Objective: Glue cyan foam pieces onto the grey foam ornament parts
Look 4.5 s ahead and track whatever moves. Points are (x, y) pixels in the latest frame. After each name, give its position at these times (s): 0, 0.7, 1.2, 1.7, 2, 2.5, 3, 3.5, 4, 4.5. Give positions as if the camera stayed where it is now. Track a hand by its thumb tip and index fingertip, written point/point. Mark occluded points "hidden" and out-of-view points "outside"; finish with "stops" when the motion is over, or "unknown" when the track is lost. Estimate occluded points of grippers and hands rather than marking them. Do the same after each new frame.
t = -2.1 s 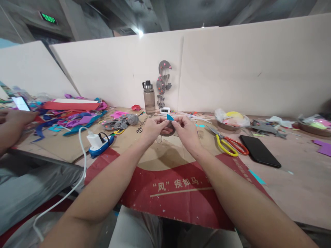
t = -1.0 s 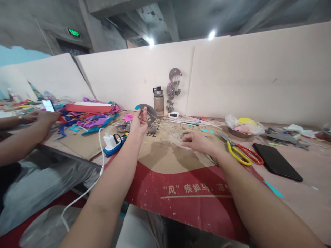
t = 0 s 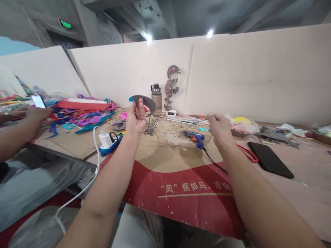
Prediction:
grey foam crescent with cyan tip and twine: (144, 104) (174, 118) (177, 124) (178, 125) (179, 126) (180, 126) (178, 127) (179, 128) stops
left hand: (133, 102)/(133, 99) (172, 118)/(172, 116) (180, 122)/(178, 122) (179, 123)/(178, 123) (179, 123)/(177, 123) (179, 124)/(178, 124) (178, 126)/(176, 127) (180, 127)/(179, 125) (177, 127)/(177, 126) (180, 125)/(179, 126)
right hand: (207, 117)/(203, 118) (175, 127)/(177, 123) (185, 121)/(184, 122) (185, 121)/(183, 123) (183, 122)/(183, 124) (183, 122)/(184, 127) (180, 125)/(180, 128) (183, 123)/(184, 127) (182, 124)/(183, 128) (185, 124)/(185, 126)

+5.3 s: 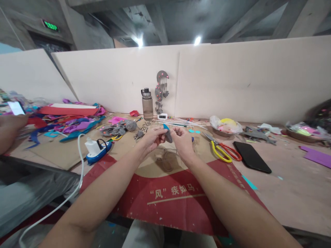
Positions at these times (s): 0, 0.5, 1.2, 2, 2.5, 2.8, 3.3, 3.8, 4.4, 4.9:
grey foam crescent with cyan tip and twine: (168, 134) (170, 131) (170, 135) (162, 130) (143, 122) (150, 123) (154, 125) stops
blue hot glue gun: (192, 139) (192, 139) (192, 139) (192, 139) (192, 139) (182, 139) (172, 120) (167, 126) (168, 126) (174, 122)
left hand: (169, 131)/(165, 133) (175, 135)/(170, 132) (169, 132)/(167, 130) (161, 125)/(159, 127) (137, 115)/(137, 116) (146, 116)/(145, 117) (151, 119)/(149, 119) stops
right hand: (170, 129)/(171, 131) (172, 128)/(172, 130) (170, 130)/(170, 131) (167, 133)/(165, 134) (178, 130)/(179, 136) (183, 141)/(190, 144) (173, 130)/(171, 125) (167, 134)/(166, 132) (167, 134)/(167, 131) (172, 131)/(172, 129)

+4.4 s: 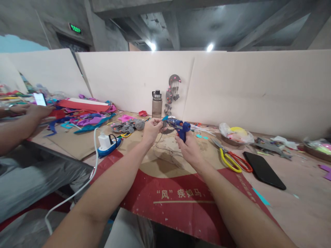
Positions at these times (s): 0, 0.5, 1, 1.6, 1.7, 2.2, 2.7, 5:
grey foam crescent with cyan tip and twine: (165, 127) (166, 127) (167, 125) (175, 132) (176, 133) (173, 131) (176, 131) (177, 134)
blue hot glue gun: (180, 127) (186, 125) (195, 144) (205, 146) stops
left hand: (164, 122)/(162, 122) (163, 120)/(162, 121) (167, 123)/(165, 124) (176, 129)/(173, 129) (178, 129)/(174, 129) (174, 126)/(170, 128) (176, 128)/(173, 128) (178, 130)/(173, 129)
right hand: (177, 136)/(177, 133) (182, 133)/(182, 132) (196, 138)/(201, 139) (176, 132)/(177, 133) (178, 132)/(178, 133) (177, 131)/(177, 131) (182, 128)/(181, 128) unknown

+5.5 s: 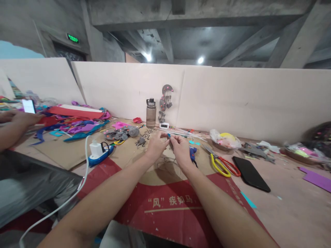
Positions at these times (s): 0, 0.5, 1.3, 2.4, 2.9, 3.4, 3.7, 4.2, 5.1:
grey foam crescent with cyan tip and twine: (169, 138) (168, 138) (169, 141) (160, 136) (151, 129) (155, 131) stops
blue hot glue gun: (192, 153) (192, 153) (192, 153) (192, 153) (188, 151) (187, 132) (175, 131) (174, 133) (183, 132)
left hand: (170, 140)/(168, 136) (170, 138)/(168, 137) (173, 139)/(173, 139) (161, 132)/(159, 133) (152, 127)/(151, 128) (156, 129)/(155, 130) (158, 129)/(157, 130) stops
right hand: (171, 137)/(170, 139) (170, 138)/(169, 139) (174, 137)/(174, 137) (172, 139)/(173, 143) (189, 143)/(192, 147) (186, 140)/(184, 139) (173, 140)/(172, 136) (171, 141)/(171, 139) (179, 139)/(181, 137)

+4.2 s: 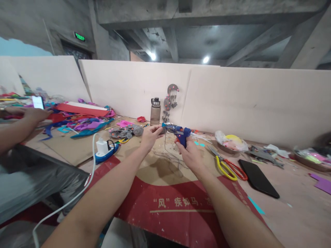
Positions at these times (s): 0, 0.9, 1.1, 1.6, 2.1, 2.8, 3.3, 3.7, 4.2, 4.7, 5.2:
grey foam crescent with cyan tip and twine: (162, 130) (163, 129) (165, 131) (171, 136) (173, 138) (173, 139) (173, 139) (174, 140) stops
blue hot glue gun: (180, 133) (188, 132) (191, 140) (197, 151) stops
left hand: (164, 128)/(163, 128) (164, 127)/(163, 128) (167, 129)/(165, 130) (172, 136)/(172, 135) (174, 135)/(173, 136) (176, 136)/(174, 137) (176, 137)/(173, 138) (176, 137)/(175, 139) (176, 138)/(174, 141) stops
right hand: (177, 141)/(177, 139) (185, 140)/(186, 137) (189, 146)/(193, 147) (172, 139)/(177, 136) (178, 137)/(179, 138) (179, 137)/(177, 138) (178, 137)/(178, 141) (177, 139)/(180, 142) (178, 140)/(180, 142) (178, 141)/(180, 145) (178, 141)/(180, 145)

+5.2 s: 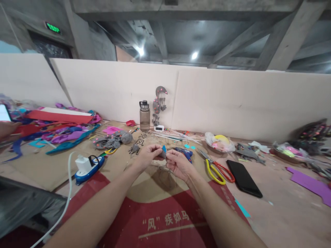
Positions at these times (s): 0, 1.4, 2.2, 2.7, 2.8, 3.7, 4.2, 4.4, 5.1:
grey foam crescent with cyan tip and twine: (162, 154) (167, 151) (165, 155) (147, 141) (149, 142) (151, 143) stops
blue hot glue gun: (186, 154) (186, 154) (186, 154) (180, 151) (181, 152) (168, 145) (166, 145) (167, 145) (180, 142)
left hand: (165, 150)/(163, 152) (167, 153)/(168, 151) (165, 150)/(164, 152) (143, 135)/(143, 137) (145, 136)/(144, 138) (151, 138)/(149, 140) (152, 140)/(150, 141) (151, 140)/(150, 140) (150, 137)/(148, 139)
right hand: (166, 154)/(169, 156) (166, 151)/(170, 153) (164, 155)/(167, 154) (180, 149)/(182, 152) (182, 150)/(186, 152) (165, 155)/(164, 151) (165, 155)/(163, 152) (165, 155)/(163, 152) (176, 150)/(178, 147)

